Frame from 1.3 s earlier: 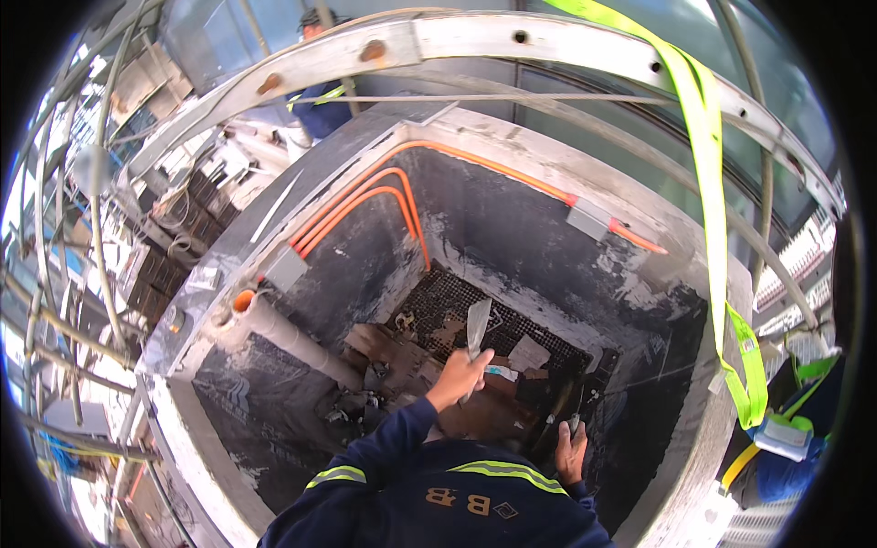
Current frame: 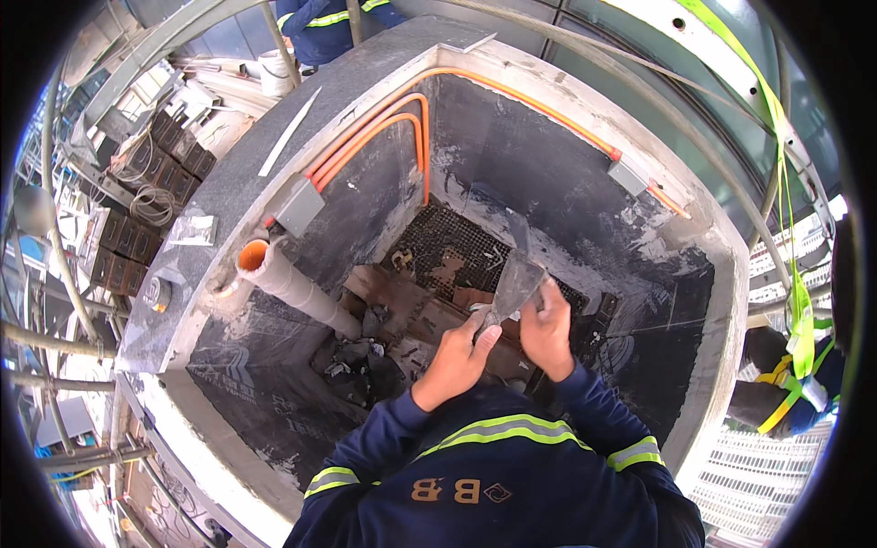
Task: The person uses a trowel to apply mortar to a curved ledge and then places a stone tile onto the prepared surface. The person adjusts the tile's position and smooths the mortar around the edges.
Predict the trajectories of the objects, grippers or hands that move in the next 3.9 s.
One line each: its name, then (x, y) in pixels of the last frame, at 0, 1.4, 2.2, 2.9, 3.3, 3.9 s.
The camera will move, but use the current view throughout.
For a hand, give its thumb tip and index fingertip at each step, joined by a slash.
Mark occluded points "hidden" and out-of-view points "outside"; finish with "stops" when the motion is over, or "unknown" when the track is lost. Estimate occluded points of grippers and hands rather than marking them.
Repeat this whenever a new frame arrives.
wide-blade metal scraper: (507, 297) (535, 308) (478, 305) (527, 320) (493, 303) (542, 319)
narrow putty knife: (523, 251) (547, 278) (515, 326) (522, 277) (528, 328) (549, 280)
left hand: (496, 328)/(490, 308) (529, 336)/(516, 320) (486, 340)/(476, 329) (522, 354)/(510, 334) (498, 338)/(485, 323) (534, 352)/(522, 333)
right hand: (524, 297)/(531, 266) (547, 314)/(554, 287) (514, 343)/(516, 310) (523, 320)/(525, 290) (530, 348)/(530, 316) (565, 310)/(556, 287)

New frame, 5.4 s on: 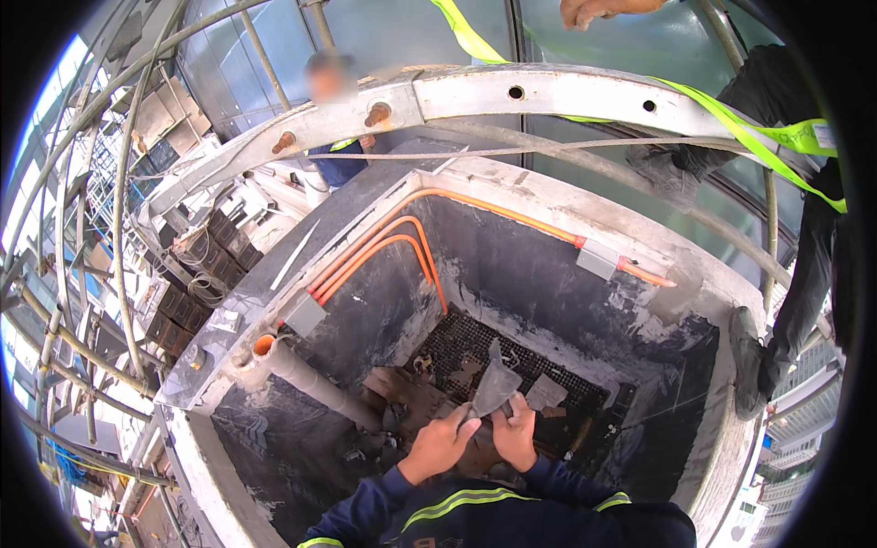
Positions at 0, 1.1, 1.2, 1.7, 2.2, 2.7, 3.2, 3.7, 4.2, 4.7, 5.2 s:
wide-blade metal scraper: (489, 395) (471, 380) (460, 381) (457, 378) (442, 376) (414, 383) (428, 385) (402, 385) (398, 388) (428, 374) (460, 362)
narrow putty knife: (497, 362) (490, 384) (485, 395) (481, 400) (488, 341) (481, 365) (435, 394) (464, 385) (438, 376) (500, 356) (731, 309)
left hand: (475, 421)/(469, 406) (460, 412)/(456, 396) (457, 412)/(453, 397) (449, 407)/(448, 394) (433, 407)/(427, 384) (418, 410)/(401, 392) (422, 427)/(445, 413) (420, 404)/(405, 400) (415, 402)/(407, 388) (429, 392)/(417, 374) (461, 391)/(446, 374)
right hand: (490, 409)/(496, 384) (487, 402)/(494, 374) (482, 408)/(491, 382) (478, 414)/(484, 389) (485, 373)/(493, 343) (481, 396)/(488, 369) (457, 401)/(440, 419) (480, 408)/(471, 380) (454, 407)/(449, 378) (508, 380)/(509, 351) (729, 332)/(730, 315)

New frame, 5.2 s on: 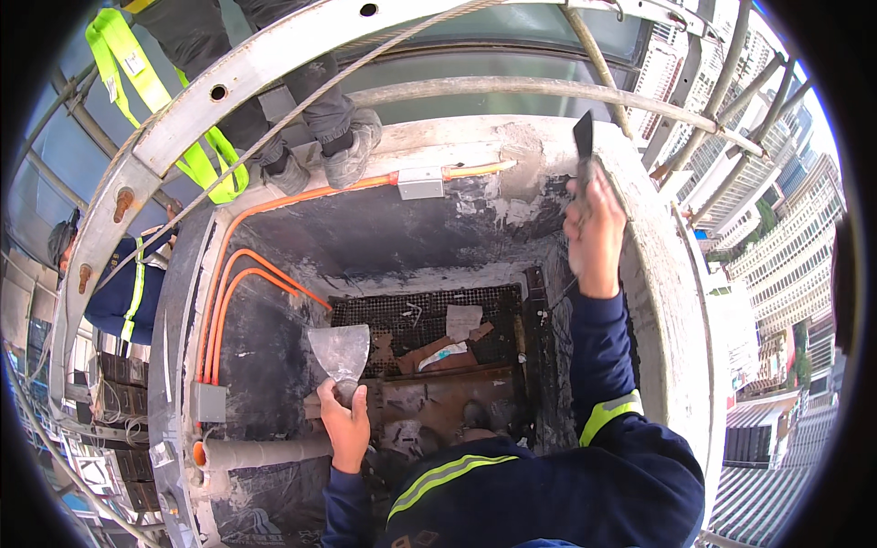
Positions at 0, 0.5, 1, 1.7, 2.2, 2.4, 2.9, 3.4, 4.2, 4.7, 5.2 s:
wide-blade metal scraper: (341, 363) (335, 349) (335, 364) (334, 364) (351, 376) (335, 403) (322, 390) (345, 390) (308, 414) (316, 420) (330, 436)
narrow putty knife: (584, 158) (363, 361) (357, 363) (420, 326) (414, 313) (420, 286) (401, 304) (370, 435) (337, 427) (339, 404) (401, 354)
left hand: (359, 389)/(337, 381) (369, 369)/(355, 358) (350, 379)/(331, 366) (308, 395)/(307, 365) (317, 409)/(322, 375) (312, 431)/(312, 405) (328, 414)/(299, 394) (360, 426)/(363, 409) (342, 425)/(320, 418) (339, 427)/(321, 419) (350, 440)/(335, 440)
right hand: (594, 182)/(588, 164) (394, 392)/(376, 353) (394, 394)/(373, 360) (430, 341)/(409, 312) (425, 327)/(408, 304) (438, 309)/(424, 272) (430, 318)/(413, 306) (397, 437)/(409, 455) (379, 449)/(351, 418) (374, 426)/(351, 396) (414, 372)/(409, 352)

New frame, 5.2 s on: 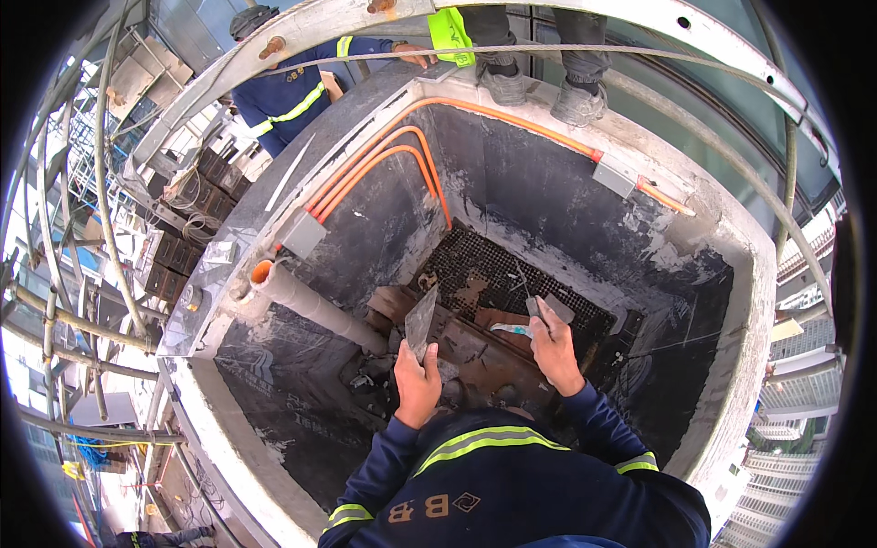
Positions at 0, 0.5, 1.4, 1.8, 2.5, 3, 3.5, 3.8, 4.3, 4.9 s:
wide-blade metal scraper: (419, 329) (440, 327) (452, 339) (471, 330) (356, 332) (276, 314) (269, 306) (289, 289) (310, 274) (315, 260)
narrow putty knife: (530, 299) (531, 275) (530, 299) (496, 361) (483, 242) (411, 108) (412, 80) (420, 76) (424, 81) hidden
left hand: (438, 343)/(418, 335) (455, 358)/(450, 349) (457, 372)/(447, 342) (469, 364)/(459, 333) (379, 349)/(353, 333) (290, 325)/(273, 317) (279, 313)/(263, 308) (302, 296)/(283, 290) (323, 283)/(306, 278) (328, 270)/(309, 264)
right hand: (533, 321)/(534, 302) (549, 295)/(530, 298) (548, 326)/(537, 306) (504, 379)/(500, 354) (500, 268)/(498, 240) (415, 124)/(418, 107) (416, 93)/(418, 85) (420, 88)/(423, 82) stops

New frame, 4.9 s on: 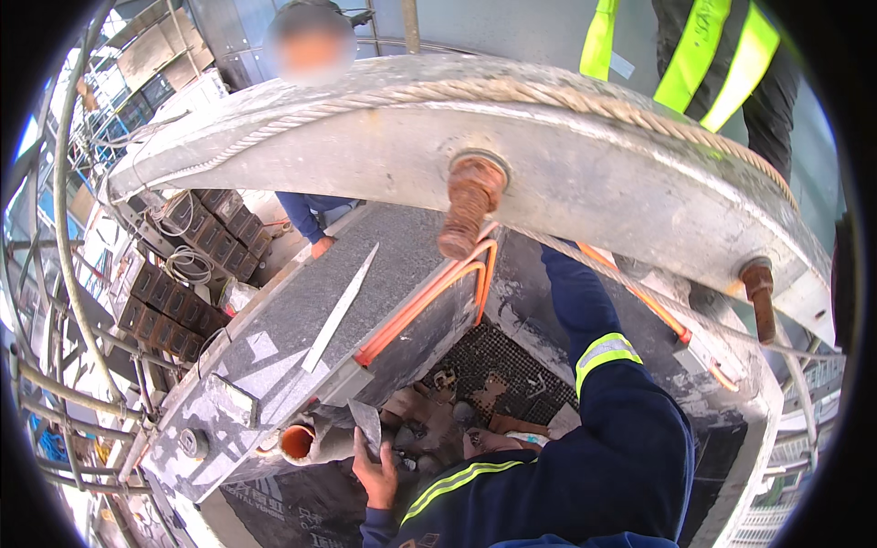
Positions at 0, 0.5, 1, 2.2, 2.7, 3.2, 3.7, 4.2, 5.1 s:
wide-blade metal scraper: (367, 427) (392, 426) (418, 430) (289, 457) (265, 493) (258, 493) (253, 499) (266, 507) (275, 502)
narrow putty knife: hidden hidden (444, 414) (366, 471) (320, 494) (320, 484) (300, 467) (302, 479) (302, 496)
left hand: (386, 446)/(358, 429) (407, 444)/(375, 425) (411, 457)/(406, 432) (303, 483)/(288, 463) (284, 515)/(274, 498) (280, 514)/(264, 496) (282, 519)/(261, 503) (292, 528)/(271, 512) (305, 526)/(281, 507)
right hand: (528, 200)/(530, 186) (533, 213)/(545, 194) (440, 425)/(444, 407) (367, 481)/(355, 461) (343, 508)/(323, 488) (332, 494)/(316, 473) (323, 492)/(310, 463) (300, 484)/(293, 470) (307, 496)/(313, 504)

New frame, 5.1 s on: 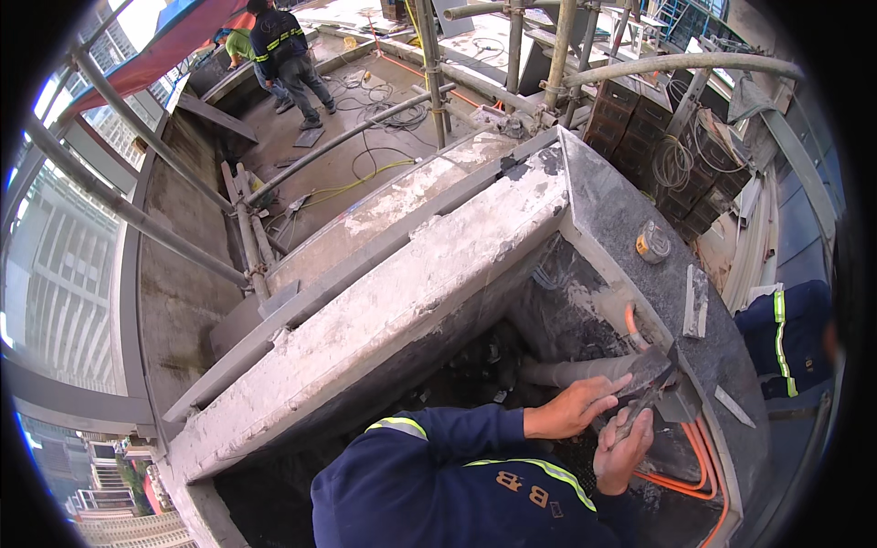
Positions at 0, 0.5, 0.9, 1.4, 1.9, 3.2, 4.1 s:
wide-blade metal scraper: (644, 373) (629, 343) (630, 337) (627, 346) (638, 380) (674, 432) (667, 427)
narrow putty knife: (644, 400) (642, 387) (639, 387) (644, 393) (688, 380) (658, 461) (712, 440)
left hand: (612, 401)/(630, 372) (601, 373)/(616, 346) (603, 368)/(618, 341) (596, 373)/(614, 349) (603, 402)/(624, 379) (648, 448)/(664, 436) (645, 436)/(655, 422)
right hand: (651, 411)/(630, 407) (643, 413)/(627, 417) (638, 413)/(623, 415) (651, 415)/(626, 413) (663, 406)/(660, 399) (649, 476)/(666, 461) (689, 451)/(695, 444)

